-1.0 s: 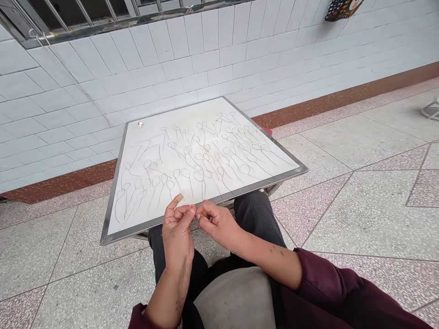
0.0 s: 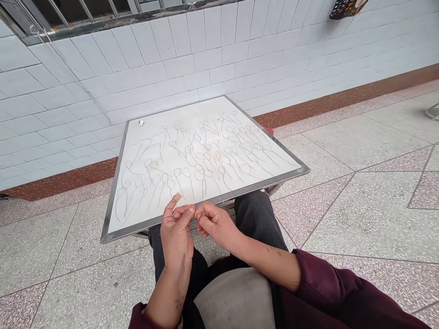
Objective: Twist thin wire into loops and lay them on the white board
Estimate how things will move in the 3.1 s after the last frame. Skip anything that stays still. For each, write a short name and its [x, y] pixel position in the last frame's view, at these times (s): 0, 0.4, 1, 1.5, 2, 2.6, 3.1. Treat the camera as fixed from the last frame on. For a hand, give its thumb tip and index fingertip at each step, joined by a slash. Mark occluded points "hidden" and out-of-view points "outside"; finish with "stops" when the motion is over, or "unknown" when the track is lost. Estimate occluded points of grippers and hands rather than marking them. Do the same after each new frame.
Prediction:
thin wire piece: [195, 211] [192, 214] [183, 221] [188, 214] [192, 213] [194, 217] [207, 221]
left hand: [194, 207]/[179, 195] [186, 205]/[172, 193] [173, 205]/[158, 194] [185, 206]/[171, 193] [191, 209]/[177, 193] [204, 214]/[193, 195] [184, 209]/[179, 196]
right hand: [197, 220]/[197, 220] [195, 225]/[196, 226] [202, 246]/[202, 248] [195, 219]/[190, 217] [194, 219]/[194, 216] [193, 212]/[195, 214] [201, 205]/[197, 205]

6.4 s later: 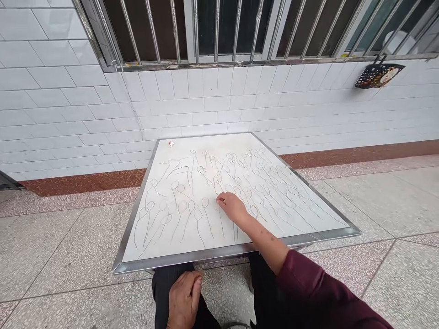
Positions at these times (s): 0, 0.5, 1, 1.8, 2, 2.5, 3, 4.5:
thin wire piece: [222, 225] [221, 219] [236, 233] [240, 249] [246, 262] [263, 285] [246, 278] [267, 296]
left hand: [199, 280]/[204, 276] [201, 280]/[205, 277] [188, 250]/[186, 239] [235, 246]/[225, 228] [240, 250]/[229, 229] [235, 254]/[224, 232] [219, 258]/[207, 232] [230, 270]/[217, 238]
right hand: [220, 201]/[218, 203] [223, 215]/[222, 218] [232, 227]/[230, 228] [238, 252]/[237, 245] [242, 247]/[239, 246] [250, 247]/[238, 237] [239, 257]/[227, 249] [247, 267]/[232, 268]

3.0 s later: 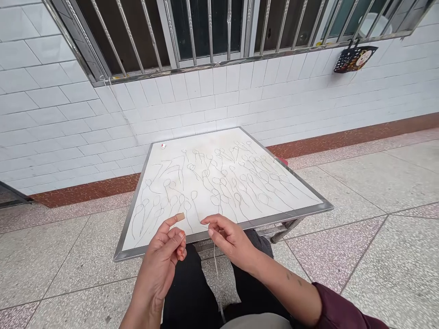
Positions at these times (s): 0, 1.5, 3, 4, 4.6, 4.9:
thin wire piece: [213, 245] [226, 255] [225, 255] [224, 251] [231, 259] [232, 258]
left hand: [187, 229]/[184, 214] [196, 237]/[193, 219] [187, 241]/[183, 222] [177, 228]/[181, 219] [198, 235]/[199, 219] [197, 236]/[199, 216]
right hand: [209, 231]/[201, 226] [210, 235]/[202, 239] [203, 239]/[197, 243] [212, 230]/[208, 233] [209, 234]/[203, 237] [212, 235]/[204, 234]

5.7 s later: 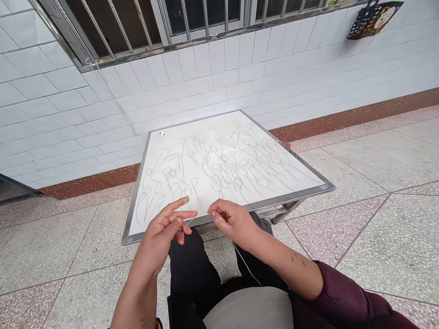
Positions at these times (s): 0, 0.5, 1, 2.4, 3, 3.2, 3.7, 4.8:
thin wire piece: [232, 242] [230, 245] [231, 243] [216, 236] [222, 235] [224, 235] [223, 234] [221, 241]
left hand: [186, 213]/[188, 200] [200, 218]/[198, 203] [202, 216]/[201, 201] [198, 218]/[198, 203] [197, 222]/[201, 205] [195, 219]/[193, 202] [198, 219]/[204, 203] [200, 218]/[205, 202]

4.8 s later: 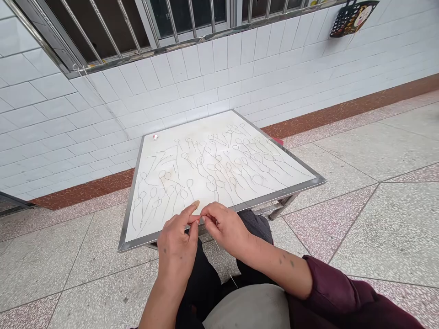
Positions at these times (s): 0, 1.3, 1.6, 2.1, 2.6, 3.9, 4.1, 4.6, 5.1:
thin wire piece: [215, 241] [209, 247] [208, 242] [205, 233] [213, 235] [199, 226] [196, 226] [193, 228] [192, 227]
left hand: [193, 220]/[198, 203] [190, 220]/[192, 203] [194, 220]/[193, 204] [196, 221]/[195, 207] [194, 219]/[192, 206] [192, 235]/[174, 223] [194, 228]/[183, 215] [194, 225]/[179, 210] [189, 222]/[175, 208]
right hand: [207, 218]/[202, 220] [199, 226]/[198, 233] [200, 228]/[200, 236] [200, 225]/[201, 237] [199, 223]/[195, 236] [201, 220]/[198, 226] [199, 226]/[199, 236] [198, 230]/[201, 239] [196, 232]/[197, 241]

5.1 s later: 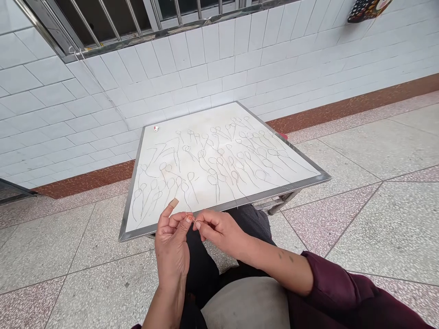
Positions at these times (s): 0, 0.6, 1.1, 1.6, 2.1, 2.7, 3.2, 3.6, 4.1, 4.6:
thin wire piece: [193, 220] [190, 223] [192, 222] [191, 224] [191, 225] [193, 223] [194, 223] [195, 221] [206, 235] [203, 236]
right hand: [197, 226]/[198, 235] [196, 228]/[190, 226] [196, 227]/[193, 224] [193, 229]/[194, 226] [196, 229]/[194, 228] [194, 224]/[196, 230] [191, 225]/[197, 232] [194, 223]/[197, 227] [195, 223]/[194, 223] [195, 221]/[199, 225]

